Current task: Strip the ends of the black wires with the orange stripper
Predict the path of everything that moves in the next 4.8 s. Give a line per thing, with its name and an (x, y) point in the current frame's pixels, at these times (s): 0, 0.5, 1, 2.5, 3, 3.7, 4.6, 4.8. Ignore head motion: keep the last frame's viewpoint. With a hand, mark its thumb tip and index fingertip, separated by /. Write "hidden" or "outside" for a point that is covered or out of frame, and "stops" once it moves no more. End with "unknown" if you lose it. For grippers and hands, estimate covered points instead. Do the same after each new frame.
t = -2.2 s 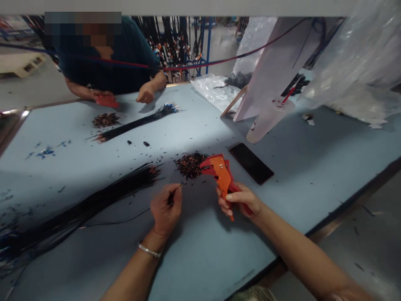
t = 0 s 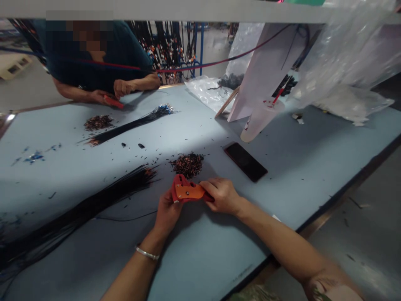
orange and red wire stripper: (192, 192) (191, 195) (201, 206) (201, 182) (208, 184) (206, 188) stops
single thin black wire: (124, 219) (121, 229) (120, 233) (119, 233) (122, 223) stops
left hand: (193, 193)/(192, 192) (186, 188)/(184, 188) (167, 181)/(169, 180) (170, 181)/(173, 180) (178, 184)/(179, 185) (182, 187)/(185, 186) (182, 189)/(184, 191) (182, 190)/(184, 191)
right hand: (206, 194)/(199, 187) (202, 192)/(196, 181) (213, 200)/(203, 191) (215, 189)/(206, 175) (215, 204)/(203, 198) (218, 210)/(202, 202) stops

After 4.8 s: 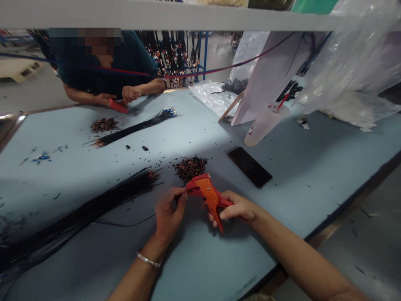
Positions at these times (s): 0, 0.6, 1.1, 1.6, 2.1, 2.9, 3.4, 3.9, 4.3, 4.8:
orange and red wire stripper: (210, 195) (211, 196) (211, 195) (211, 195) (210, 196) (209, 194) (216, 187) (205, 199) (196, 199) (196, 197)
left hand: (185, 194)/(187, 195) (186, 194)/(188, 194) (185, 194)/(188, 195) (186, 194)/(188, 194) (185, 194)/(188, 194) (186, 193)/(188, 194) (183, 190)/(184, 192) (186, 191)/(187, 193) (190, 194)/(189, 192) (198, 199)/(196, 195)
right hand: (221, 219)/(207, 210) (218, 219)/(211, 212) (219, 218)/(210, 212) (217, 218)/(211, 212) (213, 216)/(212, 213) (211, 217)/(217, 214) (219, 210)/(209, 203) (211, 207)/(206, 192) (206, 201)/(199, 187) (207, 201)/(199, 187)

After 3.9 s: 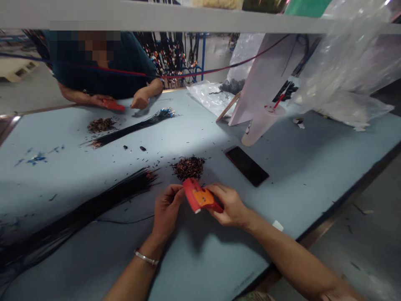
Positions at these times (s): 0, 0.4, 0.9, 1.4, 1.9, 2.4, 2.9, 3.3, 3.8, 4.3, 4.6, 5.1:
orange and red wire stripper: (203, 198) (194, 199) (194, 196) (193, 195) (193, 193) (190, 209) (211, 185) (207, 191) stops
single thin black wire: (123, 222) (124, 222) (125, 221) (125, 221) (126, 220) (120, 234) (121, 230) (124, 225) (123, 221) stops
left hand: (184, 191)/(185, 193) (187, 194)/(187, 192) (196, 199)/(193, 195) (194, 197)/(193, 193) (192, 197)/(192, 191) (178, 187)/(178, 187) (178, 187)/(179, 189) (181, 189)/(183, 189) stops
right hand: (209, 206)/(203, 192) (204, 201)/(197, 187) (204, 201)/(197, 186) (206, 199)/(200, 191) (207, 199)/(201, 193) (201, 206)/(195, 195) (214, 203)/(204, 196) (214, 209)/(203, 205) (215, 211)/(203, 208) stops

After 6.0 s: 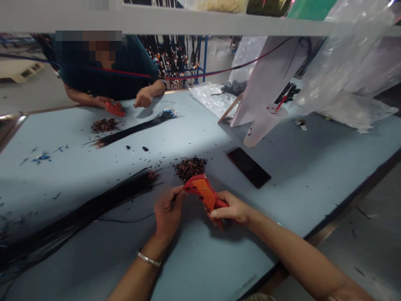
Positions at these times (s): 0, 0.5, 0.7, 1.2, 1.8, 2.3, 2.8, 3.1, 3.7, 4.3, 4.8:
right hand: (211, 216)/(207, 210) (212, 216)/(208, 211) (217, 209)/(207, 208) (219, 211)/(207, 209) (220, 214)/(208, 210) (219, 215)/(208, 211) (217, 216)/(209, 213) stops

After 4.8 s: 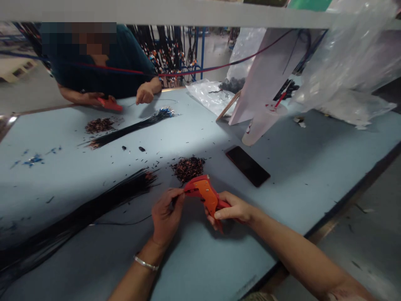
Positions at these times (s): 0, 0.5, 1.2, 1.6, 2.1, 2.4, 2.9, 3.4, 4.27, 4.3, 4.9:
orange and red wire stripper: (209, 196) (208, 195) (208, 197) (206, 193) (208, 192) (215, 183) (210, 187) (200, 205) (193, 205) (193, 204) (193, 198)
left hand: (183, 195)/(186, 194) (183, 194)/(185, 194) (182, 193)/(185, 193) (182, 192)/(185, 192) (183, 192)/(185, 193) (179, 190)/(180, 191) (180, 188)/(180, 192) (180, 189)/(183, 191) (192, 201)/(189, 195) stops
right hand: (216, 218)/(209, 214) (213, 218)/(209, 213) (209, 217)/(213, 217) (208, 215)/(214, 215) (212, 215)/(210, 213) (218, 202)/(212, 200) (213, 210)/(206, 205) (210, 207)/(202, 193) (204, 208)/(197, 192) (204, 208)/(197, 192) (204, 203)/(197, 188)

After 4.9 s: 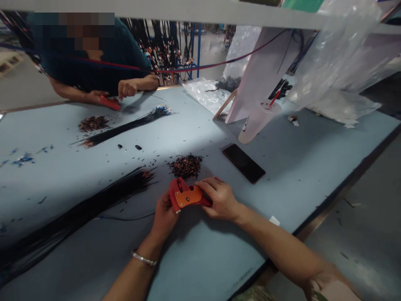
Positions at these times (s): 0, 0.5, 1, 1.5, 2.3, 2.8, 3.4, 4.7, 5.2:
orange and red wire stripper: (190, 196) (191, 194) (191, 193) (191, 192) (205, 179) (200, 203) (198, 188) (197, 184) (223, 177)
single thin black wire: (123, 219) (123, 219) (123, 219) (124, 220) (116, 232) (115, 233) (116, 230) stops
left hand: (191, 196)/(188, 195) (191, 195)/(189, 193) (189, 194)/(189, 188) (188, 194)/(189, 187) (169, 184)/(170, 184) (165, 183)/(166, 183) (167, 181)/(168, 183) (170, 181)/(172, 182) (171, 181)/(173, 183)
right hand: (202, 200)/(194, 185) (203, 198)/(195, 188) (204, 198)/(197, 192) (204, 198)/(198, 191) (210, 192)/(202, 190) (211, 211)/(206, 198) (211, 199)/(207, 187) (209, 198)/(209, 187) (232, 184)/(231, 175)

